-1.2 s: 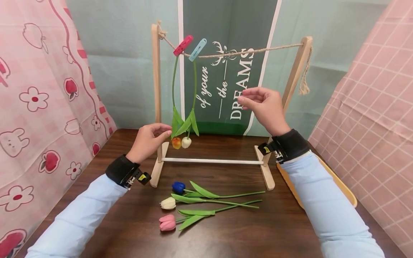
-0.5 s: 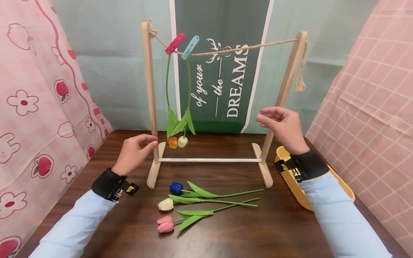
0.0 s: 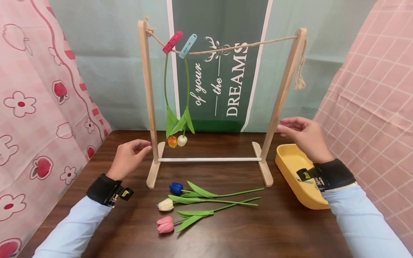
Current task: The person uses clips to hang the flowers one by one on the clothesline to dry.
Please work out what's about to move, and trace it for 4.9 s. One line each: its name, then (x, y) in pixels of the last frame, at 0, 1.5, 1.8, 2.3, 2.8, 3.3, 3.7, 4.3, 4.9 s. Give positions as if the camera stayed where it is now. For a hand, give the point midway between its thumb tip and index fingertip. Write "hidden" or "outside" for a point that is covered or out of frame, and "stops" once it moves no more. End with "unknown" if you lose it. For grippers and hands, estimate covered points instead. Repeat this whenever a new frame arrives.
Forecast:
gray-blue clothespin: hidden (303, 178) (303, 178) (303, 178) (303, 178) (303, 179) (305, 179) (311, 169) (309, 155)
left hand: (151, 146) (150, 152) stops
right hand: (285, 125) (317, 171) (315, 172) (313, 177) (311, 177) (310, 178) (311, 177) (317, 166) (313, 152)

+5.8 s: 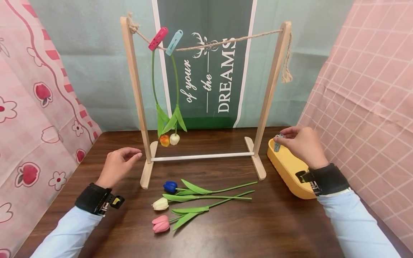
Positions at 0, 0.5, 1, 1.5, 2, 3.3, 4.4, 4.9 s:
gray-blue clothespin: (277, 143) (268, 147) (260, 150) (255, 152) (256, 152) (258, 153) (255, 155) (253, 155)
left hand: (142, 154) (146, 156) (152, 158) (165, 159) (187, 164) (221, 189) stops
right hand: (284, 138) (275, 141) (265, 147) (262, 148) (263, 148) (265, 150) (260, 151) (259, 152)

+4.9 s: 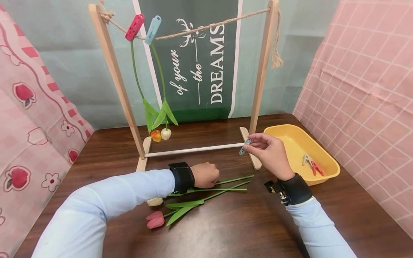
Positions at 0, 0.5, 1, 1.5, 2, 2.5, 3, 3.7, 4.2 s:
blue artificial tulip: (205, 186) (203, 181) (201, 169) (198, 150) (194, 139) (188, 123) (187, 111) (180, 100) (180, 97)
gray-blue clothespin: (245, 147) (244, 146) (242, 138) (242, 121) (238, 107) (234, 88) (222, 64) (211, 38) (200, 24)
left hand: (215, 183) (210, 179) (203, 168) (199, 152) (198, 139) (190, 125) (187, 115) (181, 102) (180, 99)
right hand: (251, 143) (250, 142) (249, 135) (251, 118) (248, 105) (244, 84) (230, 57) (218, 29) (206, 11)

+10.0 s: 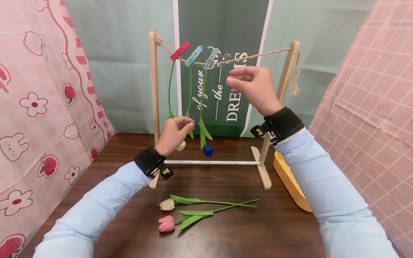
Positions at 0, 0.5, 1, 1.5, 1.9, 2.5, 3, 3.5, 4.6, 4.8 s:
left hand: (197, 124) (195, 129) (190, 132) (182, 135) (177, 140) (168, 146) (164, 149) (160, 153) stops
right hand: (232, 75) (236, 92) (241, 102) (251, 113) (258, 120) (269, 129) (280, 133) (299, 143) (320, 180) (321, 182)

